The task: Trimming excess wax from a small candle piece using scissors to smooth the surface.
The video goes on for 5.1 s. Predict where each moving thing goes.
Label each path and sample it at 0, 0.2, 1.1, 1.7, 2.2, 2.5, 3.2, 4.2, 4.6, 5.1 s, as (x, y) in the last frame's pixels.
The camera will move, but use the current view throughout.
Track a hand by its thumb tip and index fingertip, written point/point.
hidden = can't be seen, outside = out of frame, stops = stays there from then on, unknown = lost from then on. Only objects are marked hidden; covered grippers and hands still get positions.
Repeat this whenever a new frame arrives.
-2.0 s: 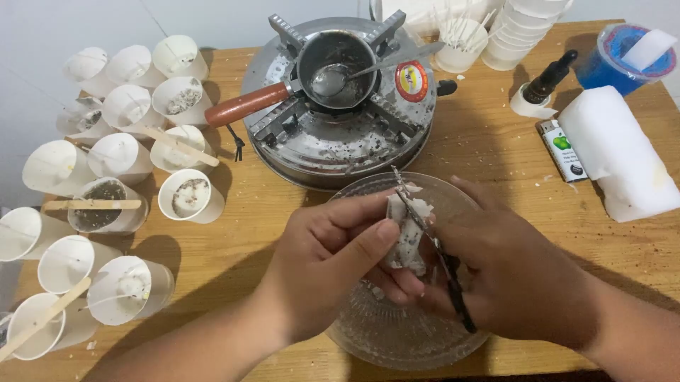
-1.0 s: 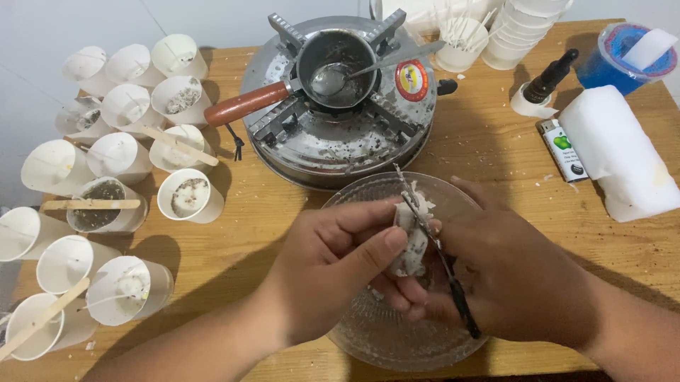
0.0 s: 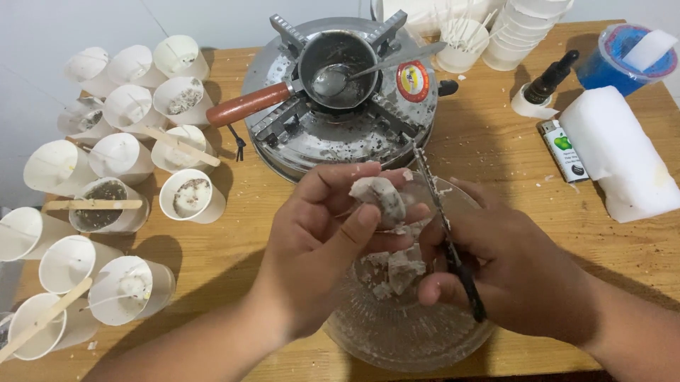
speckled white candle piece: (379, 199) (372, 203) (391, 197) (391, 189) (400, 209) (403, 215) (401, 218) (401, 214) (403, 215) (394, 209)
left hand: (371, 214)/(373, 178) (356, 207)/(365, 178) (363, 206)/(381, 157) (360, 206)/(363, 144) (401, 242)/(391, 171) (401, 248)/(396, 182) (399, 247)/(395, 186) (403, 243)/(397, 182) (405, 246)/(399, 183) (400, 241)/(392, 174)
right hand: (430, 297)/(438, 265) (422, 294)/(435, 260) (409, 292)/(435, 255) (422, 285)/(429, 247) (401, 284)/(418, 244) (401, 286)/(434, 261) (404, 290)/(441, 264) (407, 301)/(438, 264) (409, 300)/(433, 263) (407, 291)/(444, 265)

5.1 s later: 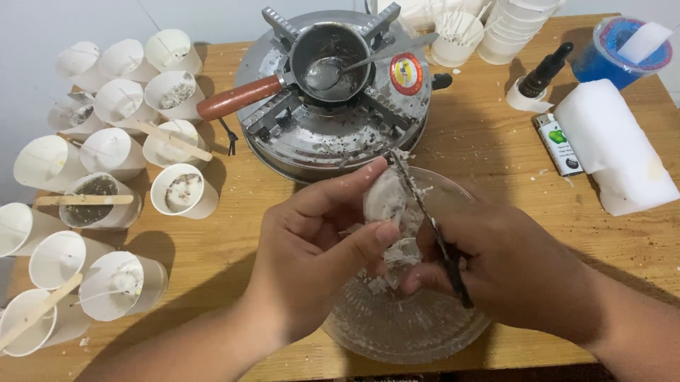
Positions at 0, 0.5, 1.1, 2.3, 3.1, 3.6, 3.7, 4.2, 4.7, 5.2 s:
black-handled scissors: (433, 225) (432, 231) (436, 239) (432, 228) (429, 228) (431, 227) (430, 232) (428, 229) (426, 237) (426, 230)
speckled white candle piece: (385, 201) (391, 205) (393, 210) (377, 204) (372, 198) (372, 194) (371, 193) (375, 195) (371, 189) (377, 203)
left hand: (391, 232)/(383, 166) (394, 233)/(388, 168) (395, 236)/(395, 179) (377, 231)/(383, 170) (372, 223)/(374, 166) (371, 219)/(371, 163) (368, 217)/(370, 161) (373, 222)/(373, 171) (369, 216)/(369, 168) (381, 233)/(365, 195)
right hand: (399, 284)/(436, 257) (398, 295)/(428, 258) (396, 294)/(418, 268) (400, 283)/(416, 260) (400, 286)/(415, 262) (405, 287)/(422, 259) (403, 302)/(419, 257) (397, 294)/(416, 261) (394, 301)/(414, 263) (392, 282)/(415, 258)

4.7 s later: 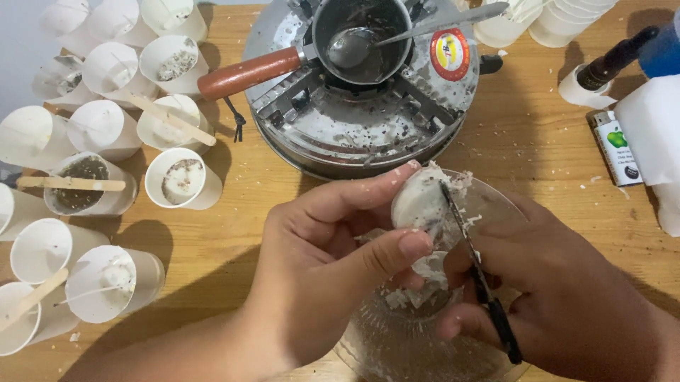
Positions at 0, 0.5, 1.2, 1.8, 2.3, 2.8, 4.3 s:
speckled white candle piece: (421, 205) (430, 227) (427, 216) (432, 219) (433, 224) stops
left hand: (419, 243)/(416, 177) (438, 270)/(412, 213) (426, 247)/(422, 190) (434, 255)/(428, 197) (437, 262)/(437, 204) (437, 264)/(437, 200) (423, 249)/(436, 178)
right hand: (432, 335)/(457, 289) (431, 312)/(458, 283) (429, 314)/(461, 285) (428, 333)/(447, 274) (433, 341)/(443, 284) (430, 334)/(452, 293) (433, 331)/(460, 284)

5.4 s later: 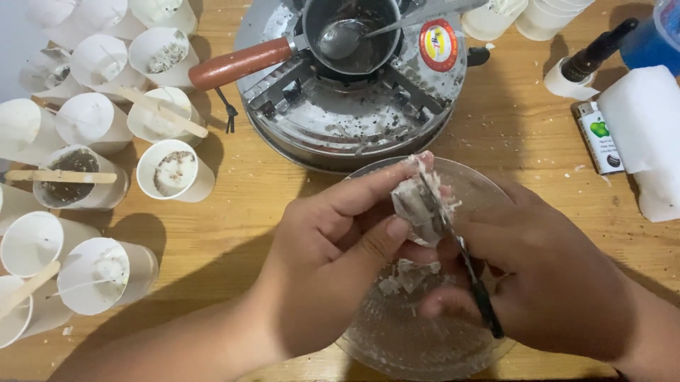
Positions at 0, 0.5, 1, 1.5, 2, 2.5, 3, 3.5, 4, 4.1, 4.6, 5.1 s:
speckled white candle piece: (419, 210) (420, 210) (422, 212) (421, 209) (417, 209) (414, 216) (390, 197) (383, 178) (376, 184) (375, 189) (389, 215) (385, 206)
left hand: (407, 226)/(426, 160) (411, 229)/(425, 168) (416, 238)/(422, 175) (418, 238)/(430, 174) (412, 230)/(429, 174) (392, 207)/(430, 185) (346, 173)/(417, 165) (374, 197)/(385, 167) (383, 211)/(372, 174) (385, 215)/(369, 173) (407, 248)/(368, 205) (403, 237)/(372, 189)
right hand: (423, 314)/(456, 271) (434, 320)/(460, 281) (438, 331)/(466, 280) (432, 324)/(460, 279) (442, 326)/(445, 270) (445, 333)/(427, 236) (444, 309)/(459, 270) (427, 314)/(451, 269) (422, 301)/(459, 274) (420, 295)/(463, 273) (421, 308)/(461, 277) (418, 283)/(468, 272)

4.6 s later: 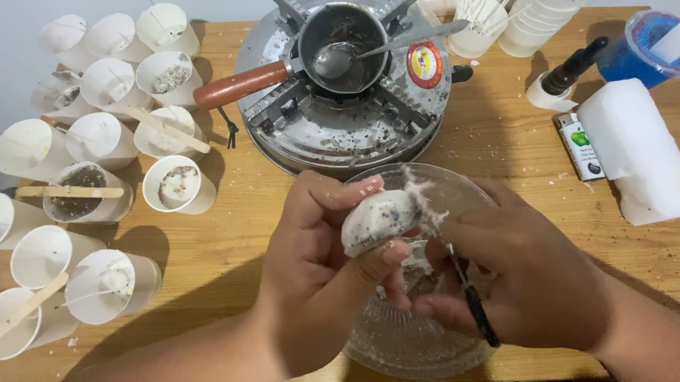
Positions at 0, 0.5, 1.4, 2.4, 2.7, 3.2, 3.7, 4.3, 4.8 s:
speckled white candle piece: (379, 221) (375, 213) (389, 222) (387, 214) (391, 217) (391, 216) (396, 219) (400, 223) (399, 214)
left hand: (396, 251)/(360, 212) (392, 241)/(363, 198) (405, 254)/(381, 200) (401, 248)/(357, 209) (404, 253)/(361, 213) (405, 252)/(363, 210) (409, 256)/(372, 213) (413, 258)/(369, 220) (409, 250)/(385, 199)
right hand: (413, 309)/(450, 279) (410, 286)/(457, 274) (406, 286)/(455, 277) (424, 322)/(445, 271) (412, 299)/(453, 277) (412, 313)/(454, 279) (415, 315)/(454, 276) (411, 307)/(447, 278) (417, 319)/(456, 283)

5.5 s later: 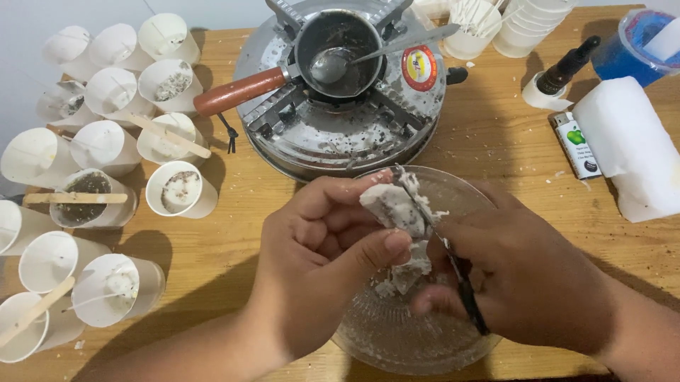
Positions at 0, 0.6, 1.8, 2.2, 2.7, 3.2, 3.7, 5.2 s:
speckled white candle piece: (394, 209) (399, 210) (401, 211) (396, 207) (407, 217) (406, 216) (403, 217) (392, 207)
left hand: (401, 241)/(387, 185) (402, 242)/(398, 174) (398, 236)/(404, 183) (396, 232)/(400, 181) (405, 242)/(417, 197) (406, 239)/(424, 209) (404, 237)/(422, 216) (393, 232)/(404, 186)
right hand: (409, 313)/(453, 279) (416, 299)/(447, 270) (414, 306)/(443, 267) (412, 298)/(425, 258) (415, 293)/(445, 265) (408, 303)/(443, 271) (410, 319)/(429, 263) (404, 297)/(443, 272)

